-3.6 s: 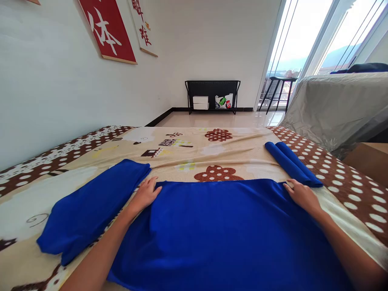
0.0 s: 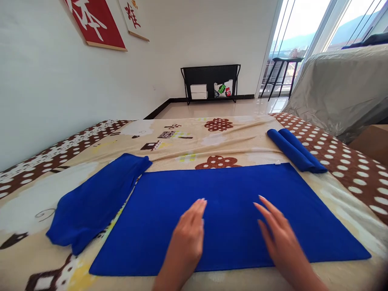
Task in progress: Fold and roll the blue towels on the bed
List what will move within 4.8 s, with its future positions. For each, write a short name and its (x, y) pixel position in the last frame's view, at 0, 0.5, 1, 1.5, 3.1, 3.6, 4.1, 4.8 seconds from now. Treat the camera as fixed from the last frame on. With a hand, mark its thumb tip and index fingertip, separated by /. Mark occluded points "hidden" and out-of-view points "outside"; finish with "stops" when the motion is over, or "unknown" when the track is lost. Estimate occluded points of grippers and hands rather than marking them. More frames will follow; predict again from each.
left hand: (204, 220)/(209, 202) (190, 232)/(190, 209) (157, 223)/(157, 201) (183, 183)/(182, 172) (157, 233)/(163, 207) (196, 186)/(196, 175) (151, 184)/(144, 174) (140, 173)/(138, 168)
right hand: (265, 228)/(262, 205) (260, 226)/(260, 203) (288, 213)/(289, 192) (256, 178)/(254, 167) (294, 222)/(286, 200) (242, 187)/(237, 175) (277, 178)/(278, 166) (278, 178)/(278, 167)

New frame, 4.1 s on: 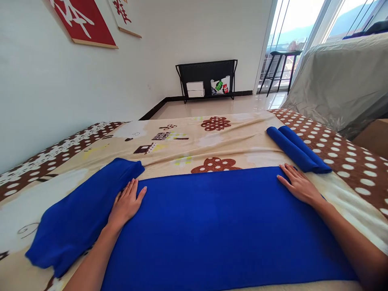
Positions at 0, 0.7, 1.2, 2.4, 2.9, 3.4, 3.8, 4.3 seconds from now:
left hand: (144, 190)/(137, 179) (133, 177)/(131, 172) (215, 188)/(216, 173) (222, 239)/(224, 214) (116, 285)/(106, 261) (146, 244)/(143, 217) (202, 188)/(201, 176) (152, 186)/(141, 180)
right hand: (279, 179)/(280, 165) (280, 179)/(280, 166) (214, 187)/(207, 175) (228, 239)/(223, 218) unknown

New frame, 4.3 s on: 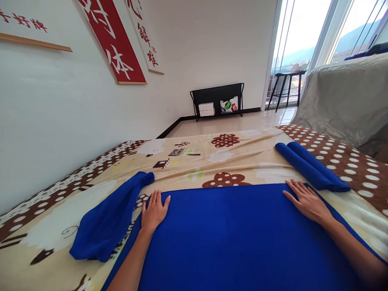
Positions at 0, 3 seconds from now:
left hand: (169, 198)/(160, 192) (209, 155)/(209, 154)
right hand: (285, 195)/(286, 181) (324, 269)/(317, 255)

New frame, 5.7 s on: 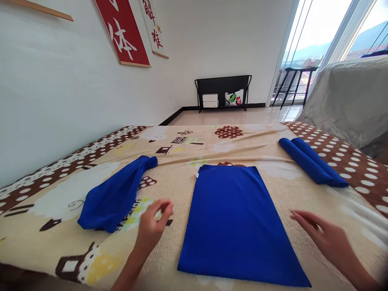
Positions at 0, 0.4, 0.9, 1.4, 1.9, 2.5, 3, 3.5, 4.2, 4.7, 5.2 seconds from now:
blue towel: (234, 217) (231, 208) (232, 205) (232, 205) (232, 204) (231, 208) stops
left hand: (175, 205)/(175, 209) (204, 169)/(201, 166) (204, 167)/(202, 165) (204, 166)/(203, 163) (202, 165)/(200, 163) (209, 174)/(206, 165) (226, 197)/(227, 183) (226, 224)/(231, 203) (189, 253)/(194, 231) (232, 239)/(237, 216) (184, 261)/(198, 242)

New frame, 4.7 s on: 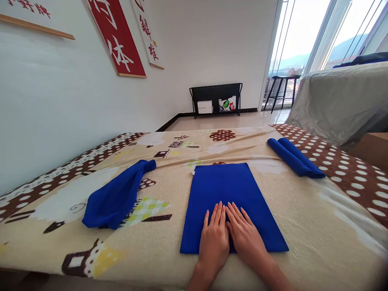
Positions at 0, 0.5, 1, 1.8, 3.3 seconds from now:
left hand: (225, 226)/(229, 205) (183, 248)/(195, 230) (176, 256)/(189, 237) (203, 228)/(203, 208) (210, 174)/(208, 166)
right hand: (231, 225)/(224, 207) (273, 248)/(263, 225) (284, 253)/(274, 230) (256, 229)/(259, 207) (231, 174)/(232, 165)

